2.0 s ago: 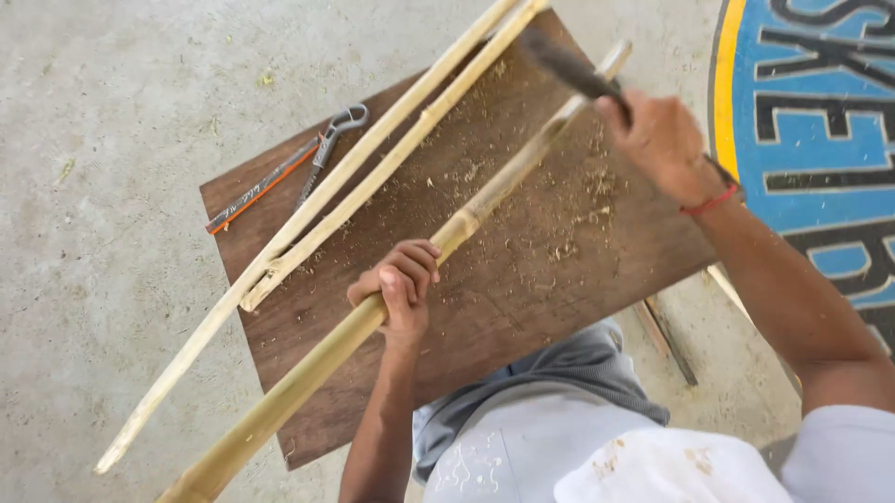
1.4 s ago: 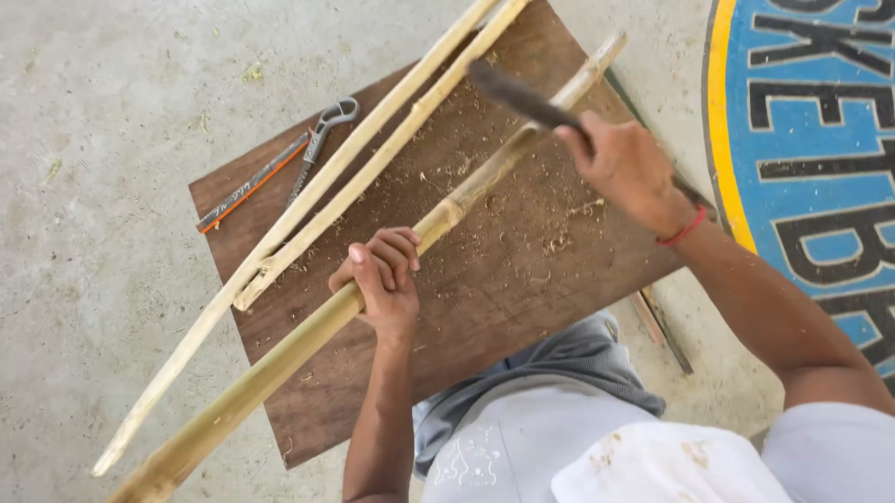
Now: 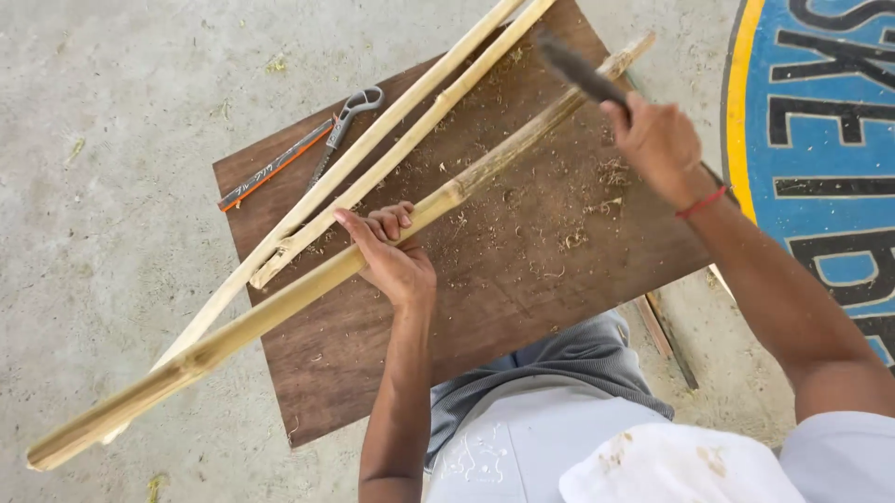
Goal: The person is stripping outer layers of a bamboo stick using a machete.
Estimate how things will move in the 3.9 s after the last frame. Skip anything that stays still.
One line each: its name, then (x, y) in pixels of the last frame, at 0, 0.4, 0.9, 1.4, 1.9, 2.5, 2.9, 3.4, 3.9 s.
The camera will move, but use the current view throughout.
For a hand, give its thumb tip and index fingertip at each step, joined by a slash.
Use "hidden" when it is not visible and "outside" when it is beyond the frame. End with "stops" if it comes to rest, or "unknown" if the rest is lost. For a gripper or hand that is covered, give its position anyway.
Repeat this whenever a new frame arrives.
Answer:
thick yellow-green bamboo stick: (354, 258) (351, 258) (335, 264) (373, 272) (372, 280) (362, 264) (371, 275) (361, 262) (353, 255)
dark-bladed machete: (622, 106) (518, 186) (636, 80) (529, 180) (552, 166) (577, 132) (652, 87) (600, 98) (522, 166)
left hand: (335, 218)/(375, 238) (332, 225)/(373, 241) (330, 234)/(365, 240) (364, 234)/(403, 259) (355, 240)/(395, 263) (338, 242)/(375, 245) (355, 247)/(389, 256) (339, 241)/(375, 246) (330, 237)/(358, 235)
right hand: (608, 105)/(629, 127) (508, 186)/(530, 191) (625, 71)/(647, 87) (510, 184)/(534, 187) (537, 168)/(563, 176) (564, 134)/(588, 149) (629, 82)/(649, 91) (583, 100)/(604, 99) (507, 169)/(534, 177)

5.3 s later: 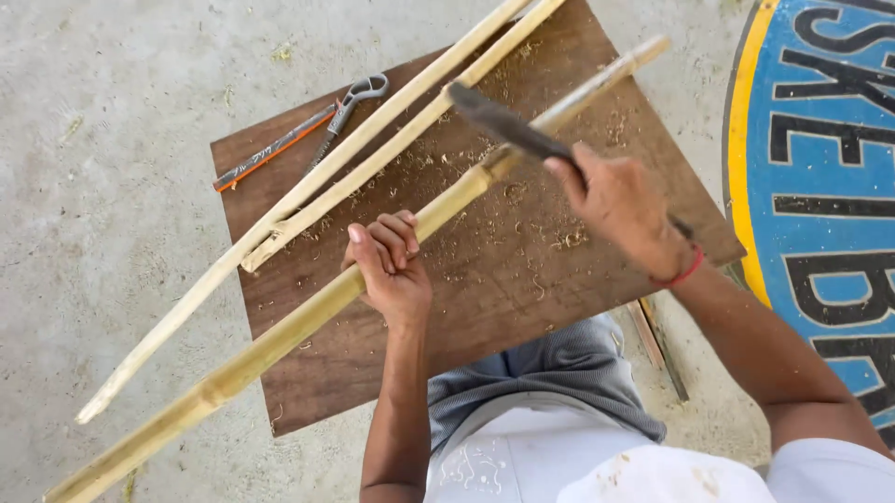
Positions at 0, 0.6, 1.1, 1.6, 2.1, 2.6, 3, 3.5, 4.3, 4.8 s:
thick yellow-green bamboo stick: (375, 264) (370, 267) (372, 272) (359, 276) (351, 278) (350, 280) (352, 284) (361, 295) (376, 301) (372, 315)
dark-bladed machete: (568, 159) (593, 144) (585, 149) (586, 158) (608, 140) (621, 126) (675, 91) (659, 88) (604, 151) (612, 149)
left hand: (354, 236)/(387, 269) (344, 239)/(378, 276) (341, 245)/(375, 281) (321, 247)/(360, 276) (311, 246)/(348, 277) (317, 251)/(355, 283) (319, 252)/(356, 286) (343, 264)/(374, 300) (378, 289)/(387, 310) (375, 306)/(383, 327)
right hand: (552, 164)/(577, 172) (575, 144)/(600, 155) (567, 151)/(596, 161) (570, 160)/(593, 166) (591, 138)/(612, 151) (612, 125)/(634, 135) (656, 79)/(680, 99) (642, 80)/(665, 99) (586, 152)/(608, 154) (596, 146)/(616, 151)

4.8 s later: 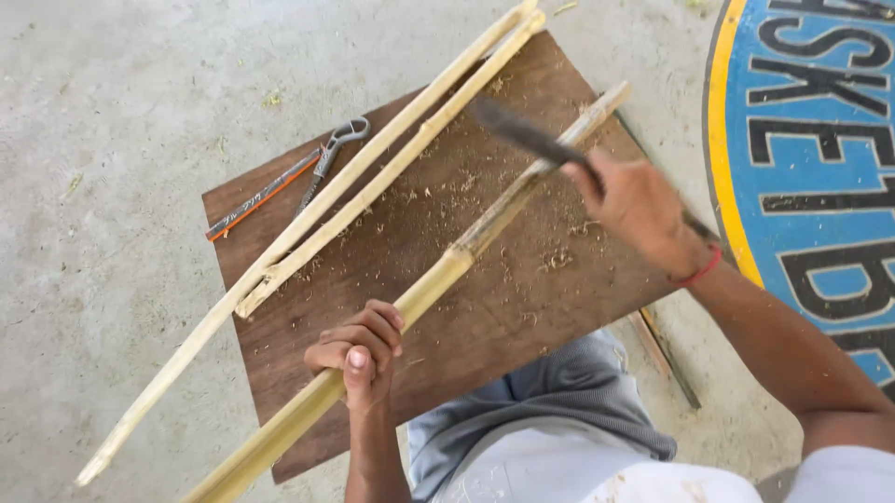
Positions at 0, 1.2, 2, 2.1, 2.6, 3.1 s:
thick yellow-green bamboo stick: (357, 356) (343, 382) (336, 384) (336, 385) (333, 383) (332, 356)
dark-bladed machete: (585, 166) (530, 181) (578, 82) (581, 82) (585, 92) (569, 83)
left hand: (358, 348)/(371, 366) (346, 397)/(361, 408) (329, 395)/(350, 401) (334, 397)/(355, 403) (307, 385)/(341, 406) (289, 359)/(326, 389)
right hand: (569, 165)/(590, 168) (515, 187)/(540, 190) (560, 82)/(582, 96) (565, 78)/(584, 86) (565, 92)/(587, 108) (550, 78)/(568, 94)

